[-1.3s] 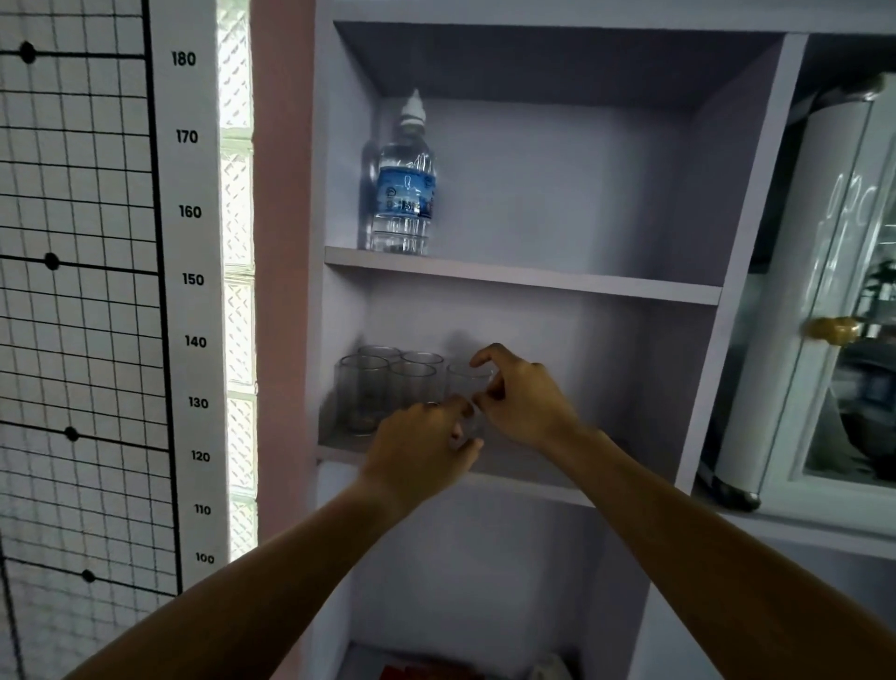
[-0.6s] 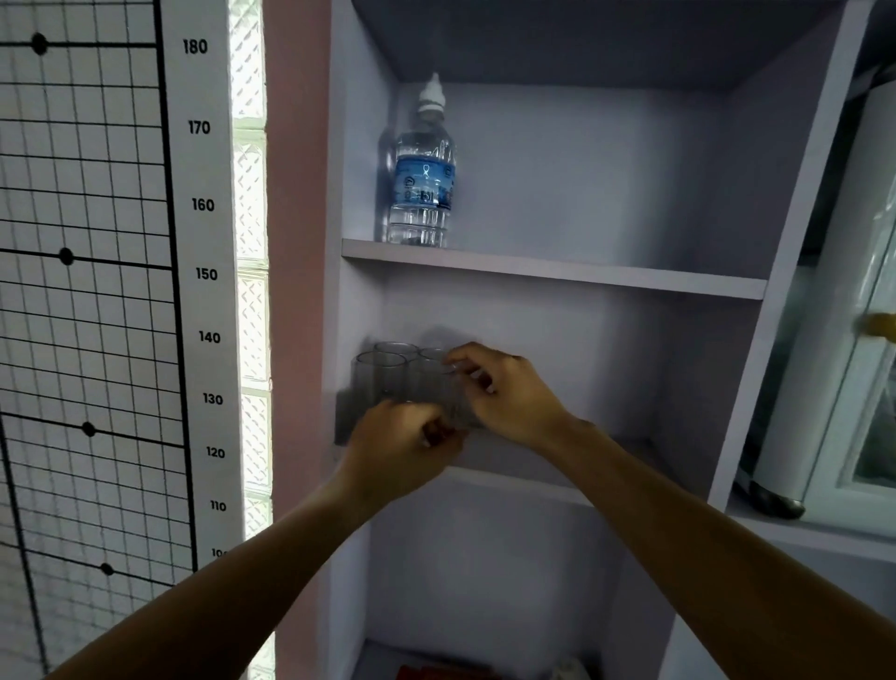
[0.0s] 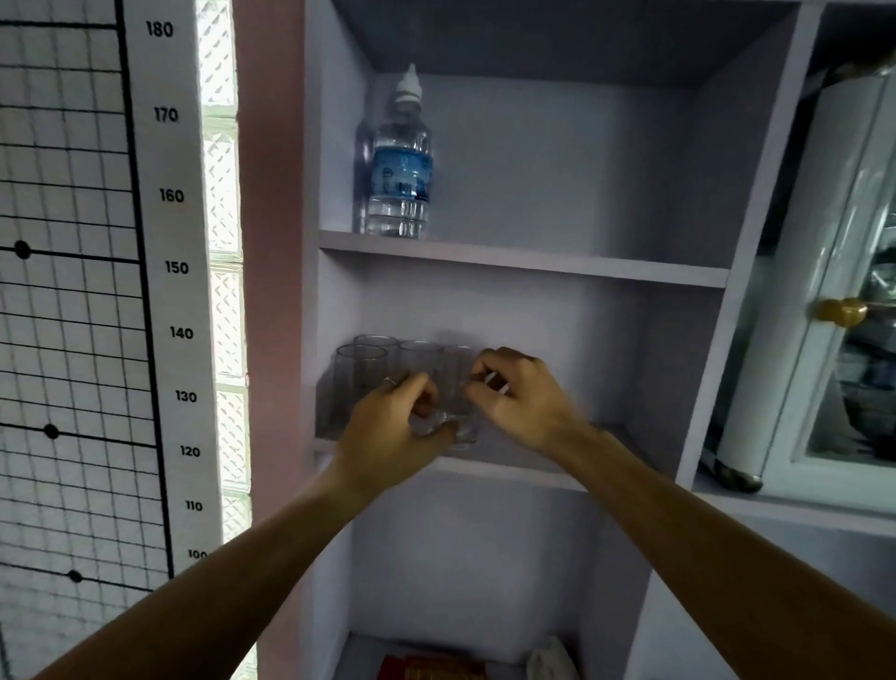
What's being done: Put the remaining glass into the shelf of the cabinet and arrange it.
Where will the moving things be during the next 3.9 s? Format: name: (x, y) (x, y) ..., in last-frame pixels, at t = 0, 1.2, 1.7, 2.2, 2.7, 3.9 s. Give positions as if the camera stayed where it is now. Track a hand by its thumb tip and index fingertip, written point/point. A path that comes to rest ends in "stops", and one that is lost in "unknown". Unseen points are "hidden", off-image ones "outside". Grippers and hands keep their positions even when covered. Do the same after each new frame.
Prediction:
clear drinking glass: (458, 393) hidden (507, 381) stops
clear drinking glass: (360, 381) (360, 381) (366, 382) (503, 398) (563, 398) (550, 388)
left hand: (460, 424)/(438, 410) (419, 415)/(412, 430) (366, 412)/(360, 401) (505, 427)/(481, 411) (557, 425)/(549, 402) (476, 421)/(466, 362)
right hand: (470, 385)/(478, 390) (466, 382)/(460, 364) (380, 369)/(374, 372) (523, 390)/(519, 393) (573, 416)/(578, 371) (516, 421)/(520, 362)

